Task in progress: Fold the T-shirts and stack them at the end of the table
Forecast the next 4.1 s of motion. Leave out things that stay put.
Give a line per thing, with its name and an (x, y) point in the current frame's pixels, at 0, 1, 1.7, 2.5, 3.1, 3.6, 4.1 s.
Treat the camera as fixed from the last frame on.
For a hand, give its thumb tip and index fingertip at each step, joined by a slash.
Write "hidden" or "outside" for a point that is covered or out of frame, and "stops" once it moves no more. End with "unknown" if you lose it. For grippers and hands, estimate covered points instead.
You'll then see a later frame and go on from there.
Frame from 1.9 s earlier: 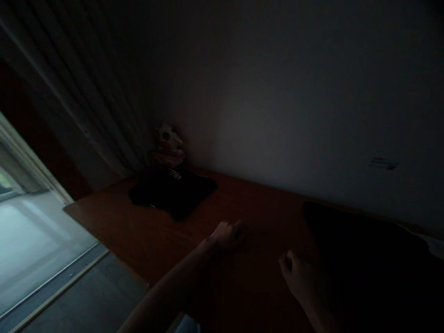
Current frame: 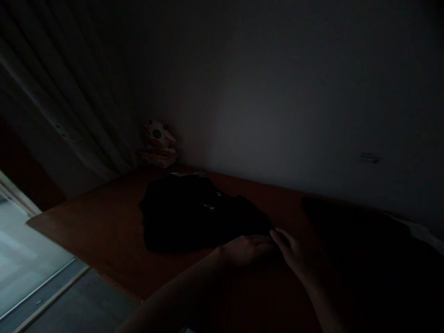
black T-shirt with PAWS print: (201, 217) (231, 220) (273, 236) (257, 232) (249, 235) (252, 224) (259, 222)
left hand: (265, 254)/(278, 251) (245, 224)/(248, 222) (252, 232)/(257, 223) (196, 200)/(194, 195) (221, 209)/(223, 205) (220, 206)/(219, 192) (220, 201)/(219, 202)
right hand: (272, 230)/(270, 230) (253, 246)/(263, 219) unknown

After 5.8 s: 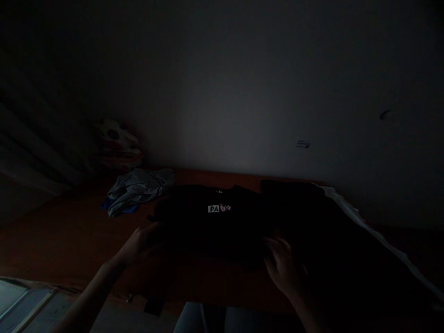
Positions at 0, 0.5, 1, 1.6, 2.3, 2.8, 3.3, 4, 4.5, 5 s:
black T-shirt with PAWS print: (216, 228) (216, 236) (216, 238) (216, 241) (216, 246) (216, 243) (220, 226) (219, 203) (215, 222) (215, 226)
left hand: (164, 241)/(170, 231) (175, 199)/(175, 198) (178, 205)/(181, 204) (191, 198)/(193, 195) (180, 217)/(193, 208) (172, 212)/(178, 213) (194, 173)/(194, 171) (185, 201)/(187, 202) (175, 221)/(176, 221) (184, 230)/(187, 219)
right hand: (267, 254)/(260, 246) (264, 219)/(265, 220) (260, 210)/(256, 206) (245, 211)/(243, 207) (262, 218)/(253, 213) (266, 222)/(259, 219) (253, 185)/(252, 182) (252, 215)/(251, 215) (254, 224)/(255, 227) (248, 217)/(250, 205)

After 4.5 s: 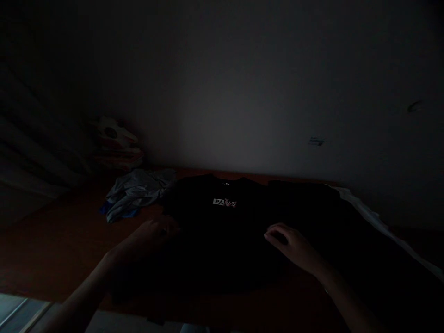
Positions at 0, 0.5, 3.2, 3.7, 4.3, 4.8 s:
black T-shirt with PAWS print: (222, 231) (221, 233) (226, 235) (218, 239) stops
left hand: (178, 230)/(179, 229) (187, 238)/(190, 225) (186, 242)/(190, 225) (180, 201)/(167, 200) (180, 195)/(171, 197) (173, 173)/(169, 171)
right hand: (266, 235)/(267, 237) (256, 223)/(259, 209) (301, 197)/(301, 196) (244, 210)/(243, 213) (235, 227)/(233, 230) (235, 227)/(233, 230)

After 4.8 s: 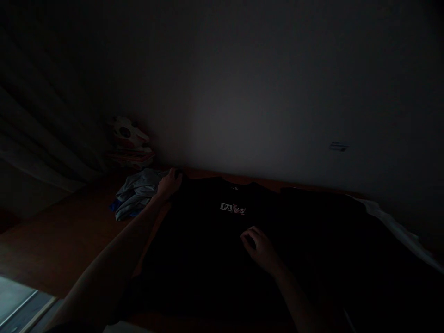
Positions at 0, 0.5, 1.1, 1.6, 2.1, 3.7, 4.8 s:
black T-shirt with PAWS print: (225, 246) (227, 245) (225, 244) (218, 245) (215, 247) (230, 243) (223, 247)
left hand: (181, 174)/(178, 171) (205, 226)/(207, 213) (179, 213)/(183, 204) (183, 214)/(190, 203) (179, 212)/(189, 205) (212, 193)/(211, 186) (241, 216)/(242, 213)
right hand: (244, 237)/(241, 240) (244, 237)/(241, 240) (244, 237)/(242, 240) (225, 203)/(228, 205) (225, 193)/(227, 192) (201, 225)/(201, 215) (289, 212)/(308, 204)

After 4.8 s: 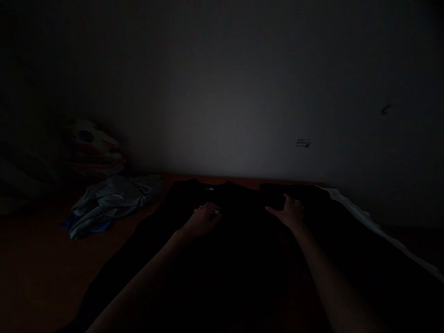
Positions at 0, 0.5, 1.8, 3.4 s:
right hand: (268, 206)/(284, 197) (252, 189)/(253, 187) (263, 233)/(254, 227) (250, 229)/(251, 237)

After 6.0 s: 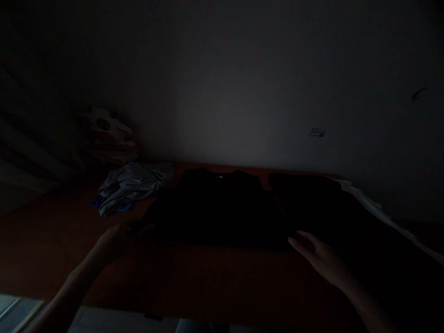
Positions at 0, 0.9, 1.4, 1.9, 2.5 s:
black T-shirt with PAWS print: (219, 211) (219, 255) stops
right hand: (291, 237)/(293, 236) (325, 276)/(320, 281) (284, 219)/(287, 224) (308, 247)/(306, 244) (318, 260)/(315, 257)

